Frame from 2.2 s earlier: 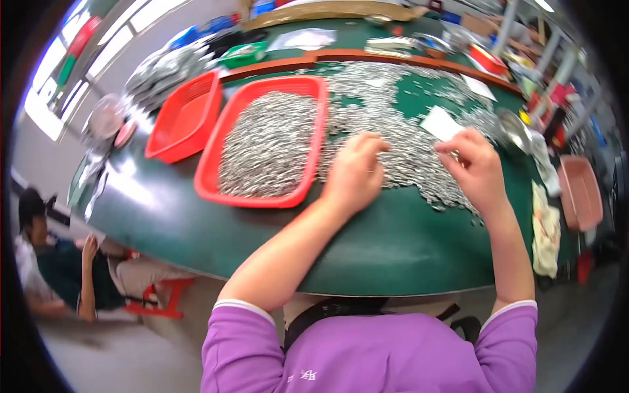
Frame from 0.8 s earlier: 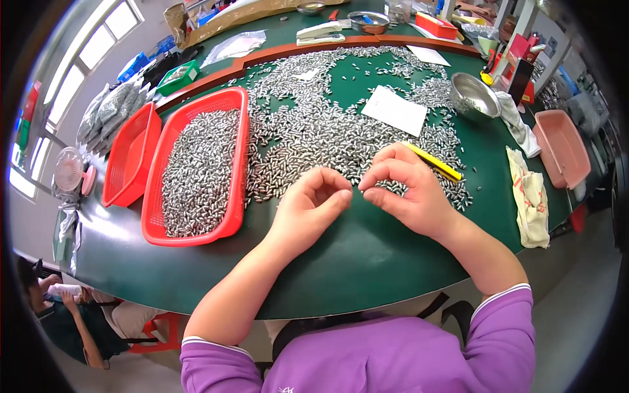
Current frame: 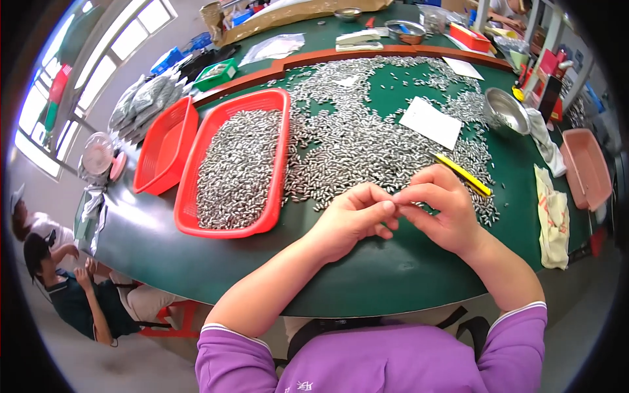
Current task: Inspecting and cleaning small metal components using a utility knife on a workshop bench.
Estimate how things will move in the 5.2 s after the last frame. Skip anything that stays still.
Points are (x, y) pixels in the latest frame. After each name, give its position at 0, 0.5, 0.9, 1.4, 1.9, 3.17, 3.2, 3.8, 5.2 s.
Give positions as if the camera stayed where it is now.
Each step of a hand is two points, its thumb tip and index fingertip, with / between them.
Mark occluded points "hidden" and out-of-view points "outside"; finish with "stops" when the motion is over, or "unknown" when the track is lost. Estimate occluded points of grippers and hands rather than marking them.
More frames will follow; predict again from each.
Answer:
yellow utility knife: (464, 174) (464, 174) (450, 162) (416, 223) (406, 230) (450, 163) (443, 160) (462, 183) (462, 183)
small silver metal component: (395, 202) (386, 210) (379, 216) (372, 222) (372, 222) (382, 207) (383, 207) (391, 210) (352, 175)
left hand: (387, 202)/(390, 203) (395, 211)/(390, 208) (370, 219)/(366, 212) (362, 227)/(363, 215) (361, 225)/(360, 217) (378, 210)/(376, 205) (379, 209)/(378, 204) (387, 211)/(387, 214) (350, 177)/(358, 174)
right hand: (403, 211)/(401, 199) (435, 171)/(434, 144) (454, 171)/(457, 160) (413, 230)/(404, 206) (397, 236)/(397, 222) (441, 162)/(440, 151) (438, 164)/(438, 153) (401, 213)/(404, 204) (397, 211)/(392, 203)

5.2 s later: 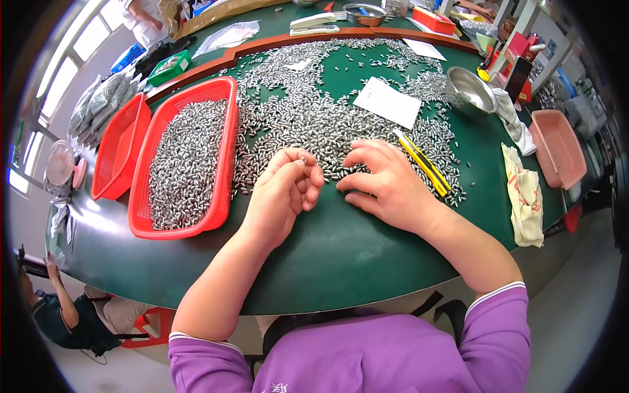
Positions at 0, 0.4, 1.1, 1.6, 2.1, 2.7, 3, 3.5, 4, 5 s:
yellow utility knife: (424, 163) (424, 163) (424, 163) (424, 163) (424, 163) (424, 163) (415, 144) (371, 211) (362, 224) (385, 185)
small silver metal component: (303, 161) (330, 180) (345, 195) (342, 189) (347, 195) (333, 194) (332, 217) stops
left hand: (301, 163)/(309, 159) (326, 180)/(328, 177) (346, 196)/(344, 200) (338, 188)/(341, 192) (343, 196)/(343, 198) (330, 200)/(322, 196) (326, 223)/(317, 216) (325, 227)/(316, 219) stops
right hand: (355, 197)/(348, 188) (354, 196)/(355, 187) (353, 199)/(350, 190) (353, 195)/(351, 185) (356, 197)/(367, 191) (421, 117)/(416, 111) (415, 150)/(418, 143) (366, 219)/(363, 201) (352, 227)/(349, 215) (373, 182)/(368, 170)

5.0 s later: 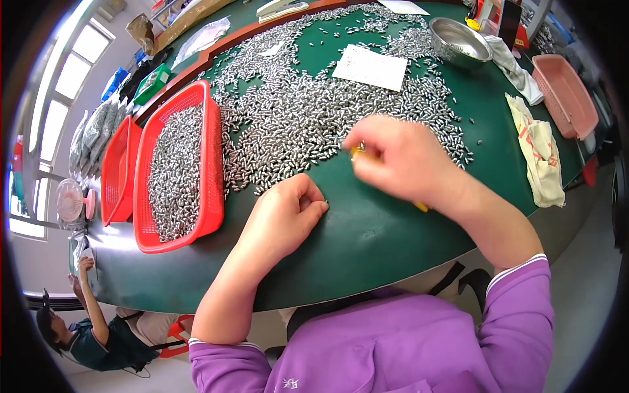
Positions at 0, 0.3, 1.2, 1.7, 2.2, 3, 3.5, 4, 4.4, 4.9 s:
yellow utility knife: (371, 159) (398, 109) (411, 129) stops
small silver metal component: (326, 202) (333, 184) (335, 179) (335, 178) (330, 175) (320, 164) (314, 157) (330, 171) (339, 176) (336, 177)
left hand: (320, 209)/(311, 207) (328, 186)/(328, 182) (329, 184)/(323, 180) (328, 183)/(323, 181) (323, 180)/(328, 177) (300, 151)/(314, 160) (309, 161)/(323, 144) (326, 171)/(317, 136) (332, 177)/(330, 144) (331, 176)/(337, 149)
right hand: (363, 157)/(357, 145) (386, 109)/(384, 100) (345, 182)/(342, 174) (341, 175)/(333, 175) (345, 172)/(343, 163) (384, 85)/(381, 79) (371, 120)/(364, 113) (347, 172)/(343, 164) (349, 176)/(348, 171) (341, 172)/(342, 171)

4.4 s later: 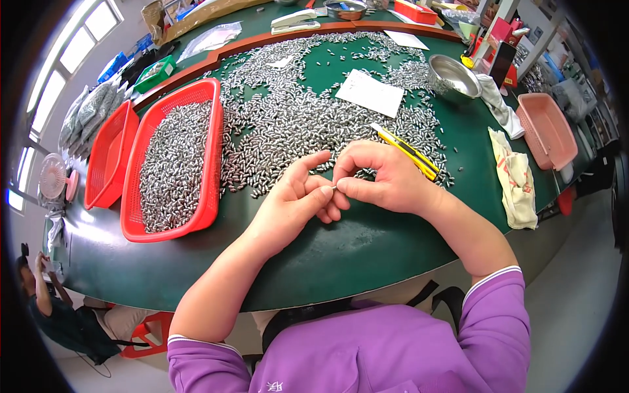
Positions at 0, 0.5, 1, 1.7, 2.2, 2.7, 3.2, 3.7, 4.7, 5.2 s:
small silver metal component: (334, 187) (332, 187) (299, 161) (333, 185) (327, 179) (329, 178) (321, 176) (323, 179) (328, 181) (329, 182)
left hand: (329, 186)/(327, 157) (329, 185)/(334, 162) (296, 163)/(305, 162) (327, 187)/(334, 187) (325, 182)/(332, 183) (325, 181)/(330, 184) (321, 178)/(326, 176) (320, 178)/(326, 179) (325, 180)/(332, 187) (322, 176)/(331, 182)
right hand: (345, 187)/(344, 182) (339, 182)/(338, 181) (356, 177)/(356, 169) (342, 185)/(334, 181) (343, 176)/(336, 167) (344, 180)/(336, 172) (361, 165)/(361, 159) (349, 169)/(351, 164) (348, 171)/(335, 159) (365, 153)/(356, 149)

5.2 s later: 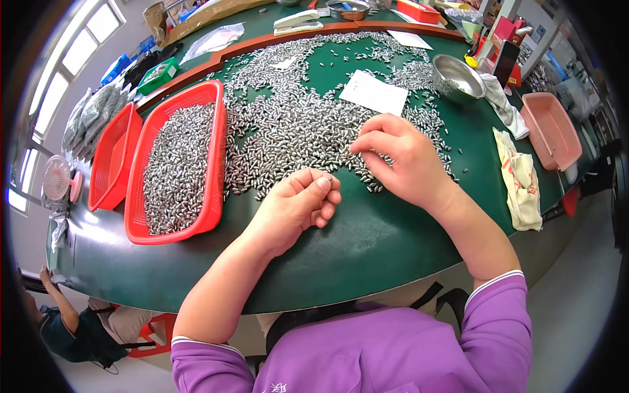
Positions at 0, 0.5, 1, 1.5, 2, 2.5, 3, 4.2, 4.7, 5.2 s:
yellow utility knife: (414, 153) (414, 153) (414, 153) (414, 153) (414, 153) (404, 144) (396, 138) (369, 193) (372, 192) (372, 205)
small silver metal component: (333, 184) (333, 186) (334, 187) (337, 190) (330, 178) (331, 184) (329, 210) (337, 216) (340, 216) (326, 216)
left hand: (326, 178)/(335, 184) (322, 182)/(328, 174) (329, 187)/(335, 186) (333, 189)/(336, 192) (327, 178)/(334, 186) (327, 183)/(334, 186) (325, 217)/(317, 210) (327, 220)/(326, 215) (335, 221)/(329, 216) (321, 222)/(309, 221)
right hand: (369, 155)/(360, 151) (363, 181)/(366, 174) (349, 188)/(344, 179) (346, 188)/(326, 167) (348, 180)/(339, 174) (364, 156)/(356, 147) (397, 147)/(401, 136) (362, 209)/(362, 196) (361, 211)/(360, 198) (353, 227)/(356, 213)

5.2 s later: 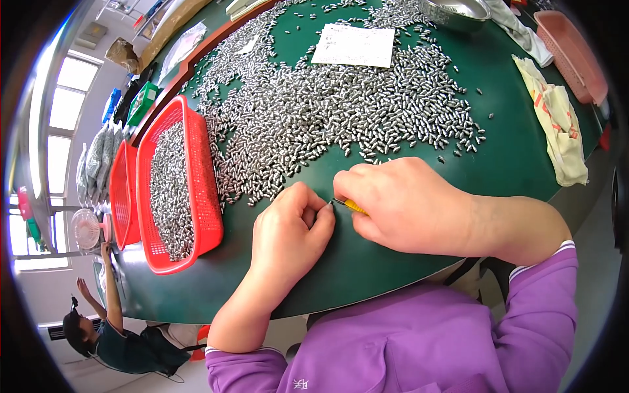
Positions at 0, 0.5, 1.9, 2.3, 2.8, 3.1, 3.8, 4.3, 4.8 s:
yellow utility knife: (355, 206) (360, 207) (380, 129) stops
small silver metal component: (330, 203) (330, 202) hidden hidden hidden hidden (304, 164) (283, 158) (293, 162)
left hand: (326, 211)/(312, 213) (326, 210)/(312, 213) (248, 149)/(249, 160) (258, 152)/(257, 158) (264, 157)/(265, 159) (268, 152)/(269, 156) (300, 166)/(304, 170) (269, 159)/(284, 166) (284, 165)/(297, 171)
right hand: (361, 213)/(360, 197) (360, 210)/(355, 197) (352, 187)/(326, 194) (371, 133)/(349, 140) (355, 178)/(336, 182) (415, 120)/(392, 121) (376, 158)/(363, 131) (294, 159)/(290, 147) (303, 162)/(291, 154)

